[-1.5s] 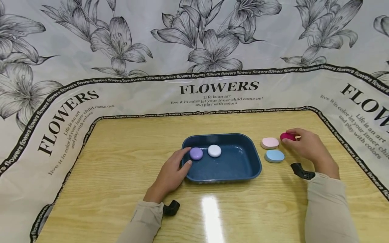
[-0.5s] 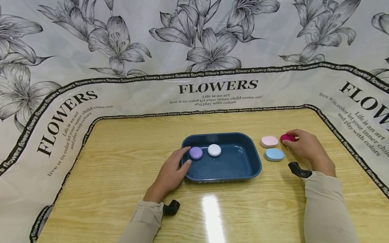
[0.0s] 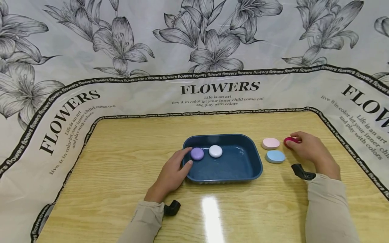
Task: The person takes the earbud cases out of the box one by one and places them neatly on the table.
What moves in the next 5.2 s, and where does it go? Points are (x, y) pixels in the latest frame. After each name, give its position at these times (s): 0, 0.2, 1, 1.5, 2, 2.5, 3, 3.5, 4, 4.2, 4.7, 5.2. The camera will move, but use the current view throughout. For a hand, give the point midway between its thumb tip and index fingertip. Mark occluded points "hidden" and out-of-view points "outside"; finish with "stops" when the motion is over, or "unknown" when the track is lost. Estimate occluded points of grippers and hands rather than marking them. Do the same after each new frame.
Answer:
right hand: (293, 138) (294, 135) (266, 127) (248, 133) (236, 137) (224, 141) (220, 145) (217, 151) (218, 155) (219, 156) (218, 156) (218, 149)

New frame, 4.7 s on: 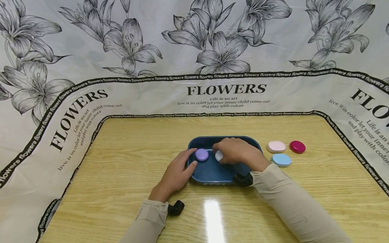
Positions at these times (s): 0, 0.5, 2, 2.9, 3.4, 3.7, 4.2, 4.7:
white earbud case: (220, 155) (221, 150) (231, 143) (250, 141) (260, 141) (268, 142) (280, 146) (293, 146)
right hand: (223, 157) (223, 151) (231, 143) (250, 140) (261, 140) (268, 140) (280, 144) (292, 144)

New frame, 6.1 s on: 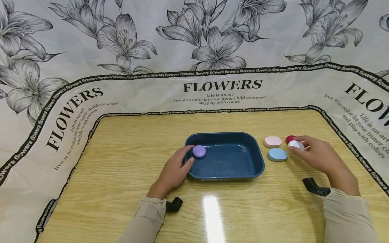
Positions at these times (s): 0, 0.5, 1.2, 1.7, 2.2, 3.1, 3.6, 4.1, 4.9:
white earbud case: (296, 146) (299, 152) (299, 154) stops
right hand: (296, 144) (298, 148) (298, 150) (297, 150) (298, 150) (300, 151) (302, 145) (292, 139) (257, 140)

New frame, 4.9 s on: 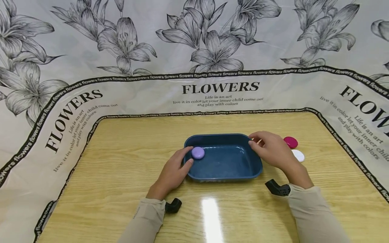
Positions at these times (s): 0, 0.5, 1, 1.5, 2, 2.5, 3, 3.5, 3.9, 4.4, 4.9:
purple earbud case: (198, 153) (198, 153) (198, 153) (198, 153) (198, 153) (198, 152) (197, 153) (197, 154) (200, 155) (206, 150) (212, 145)
right hand: (255, 140) (240, 139) (224, 141) (213, 144) (205, 148) (201, 151) (200, 153) (200, 154) (202, 154) (209, 151) (213, 145)

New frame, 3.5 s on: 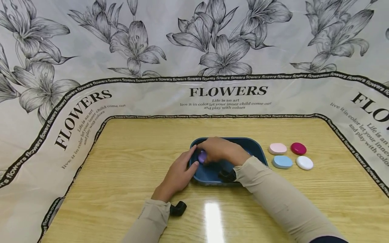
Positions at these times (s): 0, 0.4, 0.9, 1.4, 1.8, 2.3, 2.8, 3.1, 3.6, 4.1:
purple earbud case: (203, 157) (205, 158) (212, 153) (218, 148) (224, 147) (227, 144) (233, 144) (237, 144) (247, 145) (264, 146)
right hand: (206, 156) (208, 157) (215, 154) (220, 148) (226, 146) (228, 144) (236, 144) (240, 144) (250, 144) (266, 144)

